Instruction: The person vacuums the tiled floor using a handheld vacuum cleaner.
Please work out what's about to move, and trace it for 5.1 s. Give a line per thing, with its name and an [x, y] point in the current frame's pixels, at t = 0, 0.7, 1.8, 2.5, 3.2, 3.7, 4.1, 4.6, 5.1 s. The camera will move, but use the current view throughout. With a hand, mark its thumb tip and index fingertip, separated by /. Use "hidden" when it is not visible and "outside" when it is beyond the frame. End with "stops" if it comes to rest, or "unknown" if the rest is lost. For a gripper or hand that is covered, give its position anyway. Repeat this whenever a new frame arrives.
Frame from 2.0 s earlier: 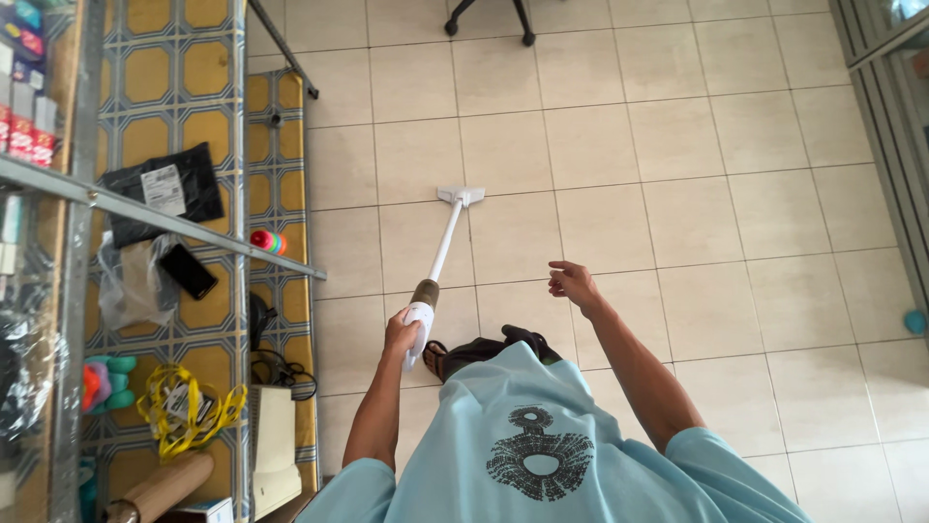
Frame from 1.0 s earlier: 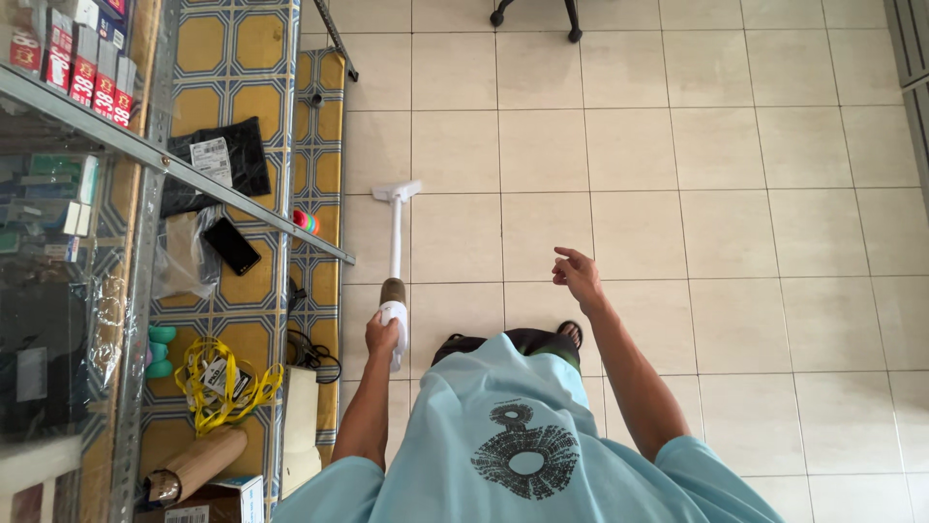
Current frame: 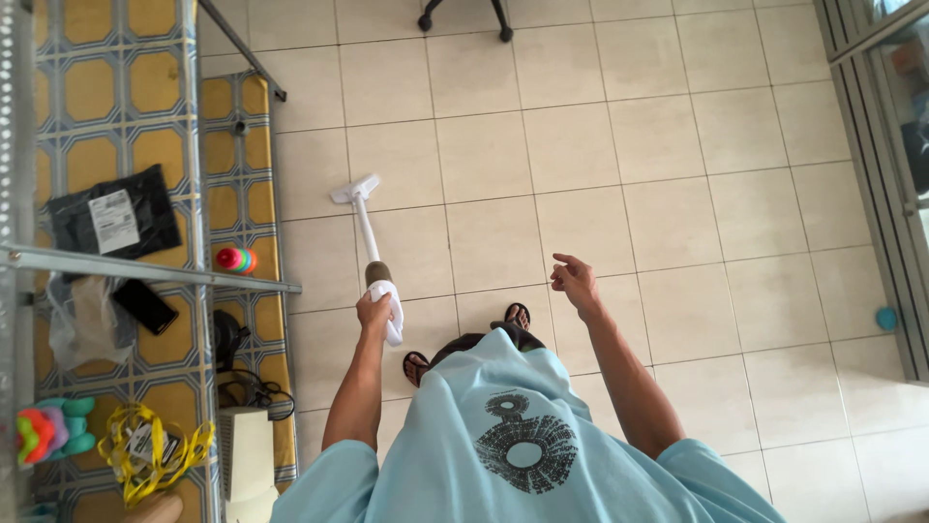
white stick vacuum cleaner: [373, 257] [438, 239] [480, 233] [407, 218] [334, 219] [301, 228] [296, 215] [327, 187] [370, 172]
left hand: [392, 288]/[386, 288] [439, 283]/[427, 268] [454, 269]/[449, 250] [388, 256]/[384, 243] [330, 258]/[316, 250] [313, 260]/[299, 258] [312, 245]/[308, 245] [330, 223]/[326, 220] [363, 209]/[353, 198]
right hand: [555, 267]/[553, 257] [583, 254]/[580, 246] [576, 245]/[573, 236] [514, 220]/[513, 210] [475, 205]/[476, 195] [478, 209]/[479, 199] [488, 216]/[491, 207] [488, 217]/[491, 208] [502, 232]/[507, 224]

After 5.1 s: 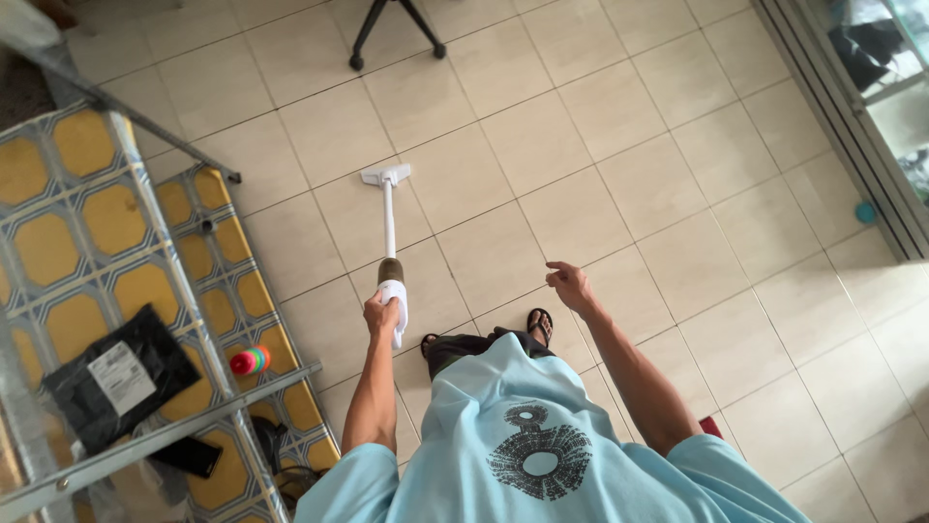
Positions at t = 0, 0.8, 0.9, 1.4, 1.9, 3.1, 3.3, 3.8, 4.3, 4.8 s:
white stick vacuum cleaner: [390, 253] [446, 238] [459, 239] [515, 258] [500, 276] [397, 371] [393, 382] [392, 374] [407, 366] [442, 360]
left hand: [398, 294]/[380, 283] [442, 279]/[427, 267] [453, 281]/[437, 268] [502, 304]/[489, 286] [497, 323]/[484, 310] [419, 406]/[403, 405] [419, 413]/[404, 412] [416, 403]/[410, 396] [427, 403]/[422, 394] [457, 398]/[449, 390]
right hand: [547, 275]/[547, 263] [583, 281]/[581, 272] [591, 279]/[584, 276] [614, 275]/[620, 293] [619, 275]/[619, 293] [575, 285]/[575, 292] [574, 290]/[573, 297] [583, 305]/[582, 313] [600, 324]/[596, 329] [627, 325]/[623, 332]

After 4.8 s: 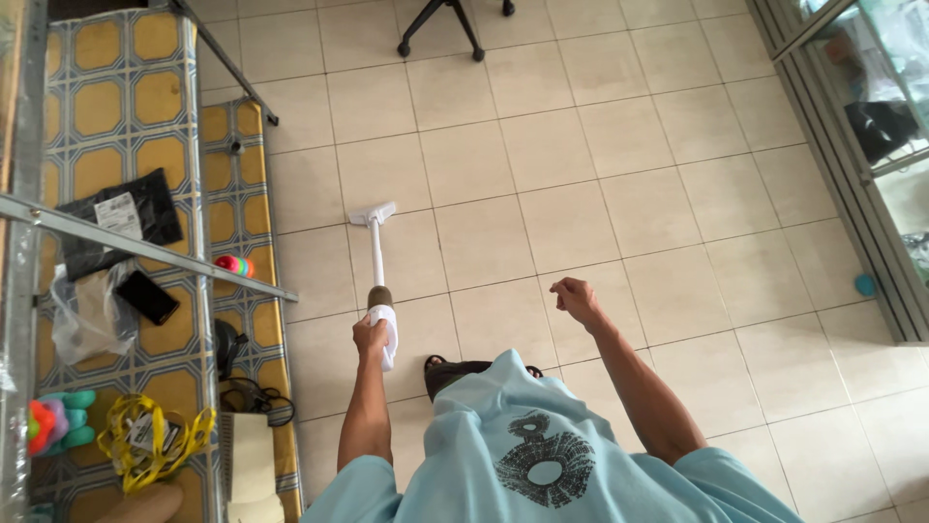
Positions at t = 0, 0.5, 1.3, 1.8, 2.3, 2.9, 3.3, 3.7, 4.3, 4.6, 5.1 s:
white stick vacuum cleaner: [380, 280] [418, 280] [475, 276] [457, 287] [417, 315] [369, 341] [351, 345] [347, 337] [412, 317] [456, 309] [515, 315]
left hand: [383, 317]/[381, 313] [414, 316]/[409, 306] [468, 311]/[454, 297] [445, 325]/[435, 316] [412, 356]/[401, 349] [366, 382]/[356, 379] [349, 382]/[345, 381] [350, 362]/[351, 368] [413, 348]/[414, 352] [448, 344]/[448, 347] [499, 352]/[490, 338]
right hand: [553, 284]/[550, 293] [578, 289]/[574, 298] [593, 295]/[588, 303] [589, 295]/[586, 303] [553, 299]/[552, 307] [535, 312]/[534, 320] [539, 331]/[537, 339] [560, 343]/[556, 350] [609, 361]/[603, 368] [627, 373]/[620, 378] [645, 367]/[638, 373]

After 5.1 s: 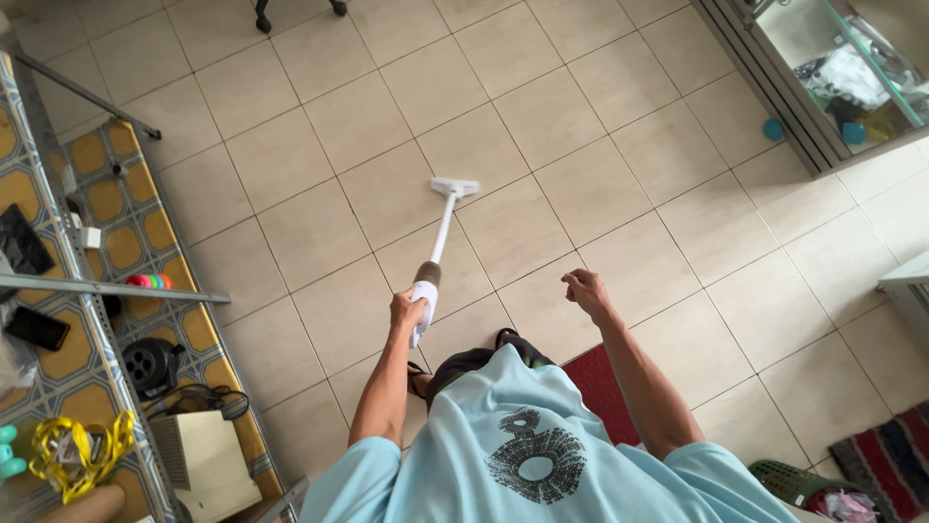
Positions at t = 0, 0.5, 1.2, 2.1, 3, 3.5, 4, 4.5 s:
white stick vacuum cleaner: [436, 257] [449, 259] [410, 291] [330, 386] [317, 396] [345, 372] [385, 327] [430, 295]
left hand: [427, 296]/[418, 285] [440, 299]/[430, 286] [405, 337]/[392, 326] [345, 428]/[327, 424] [343, 430]/[337, 424] [371, 402]/[356, 398] [404, 365]/[386, 358] [442, 333]/[421, 324]
right hand: [564, 274]/[561, 281] [557, 280]/[563, 284] [536, 268]/[553, 281] [482, 285]/[500, 291] [487, 291]/[503, 298] [529, 275]/[542, 284] [556, 272]/[566, 278] [590, 272]/[601, 269]

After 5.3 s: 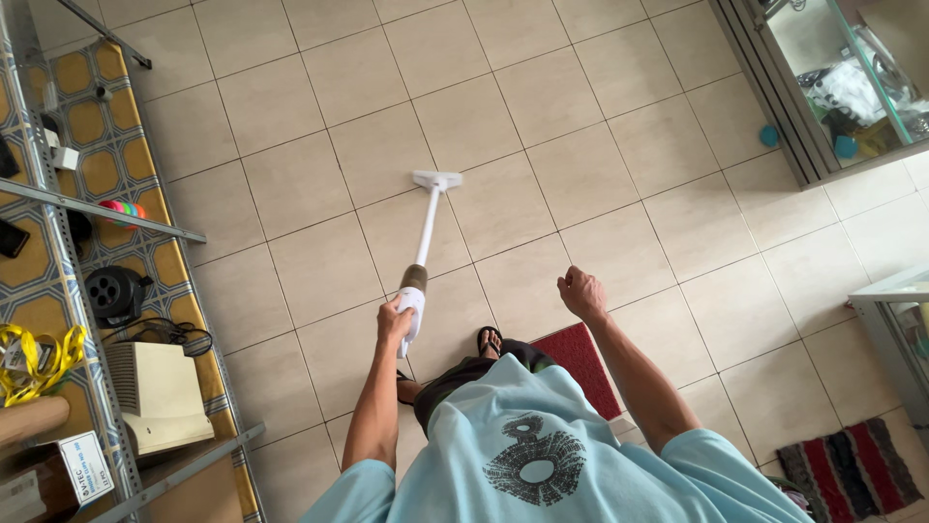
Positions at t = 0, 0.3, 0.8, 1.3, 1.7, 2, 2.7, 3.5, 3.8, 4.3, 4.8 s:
white stick vacuum cleaner: [421, 260] [452, 267] [448, 278] [401, 309] [349, 345] [320, 373] [276, 415] [345, 328] [377, 302] [419, 294] [429, 315]
left hand: [414, 306]/[399, 289] [438, 312]/[425, 293] [426, 324]/[416, 304] [391, 362]/[376, 343] [349, 400]/[334, 384] [328, 425]/[308, 414] [294, 453]/[274, 456] [357, 373]/[338, 365] [386, 347]/[366, 337] [413, 341]/[400, 323] [407, 359]/[403, 337]
right hand: [559, 277]/[567, 282] [559, 282]/[567, 287] [548, 283]/[556, 287] [495, 273]/[506, 275] [448, 287]/[459, 286] [433, 295]/[443, 293] [421, 309]/[432, 306] [472, 271]/[483, 272] [503, 271]/[513, 273] [522, 294]/[531, 300] [518, 319]/[528, 323]

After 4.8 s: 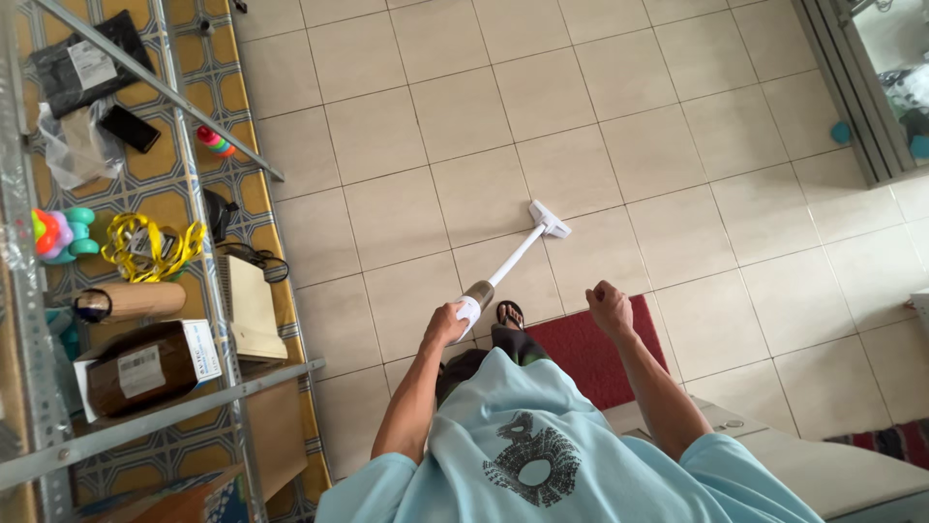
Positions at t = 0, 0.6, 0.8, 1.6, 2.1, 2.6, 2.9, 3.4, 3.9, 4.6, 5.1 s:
white stick vacuum cleaner: [495, 279] [437, 299] [414, 306] [344, 343] [339, 357] [352, 338] [383, 333] [406, 335] [464, 347] [467, 356] [428, 367]
left hand: [471, 318]/[467, 298] [418, 343]/[411, 324] [400, 353]/[391, 333] [349, 394]/[330, 383] [349, 399]/[333, 395] [365, 381]/[353, 374] [386, 383]/[370, 371] [401, 383]/[385, 366] [446, 391]/[436, 367] [445, 401]/[440, 379] [412, 415]/[402, 396]
right hand: [586, 288]/[594, 294] [536, 291]/[546, 296] [521, 290]/[530, 294] [488, 283]/[499, 285] [500, 274]/[510, 277] [513, 280]/[523, 284] [525, 300]/[535, 305] [540, 339]/[550, 344] [569, 380]/[577, 387] [569, 390]/[577, 396] [547, 368]/[558, 375]

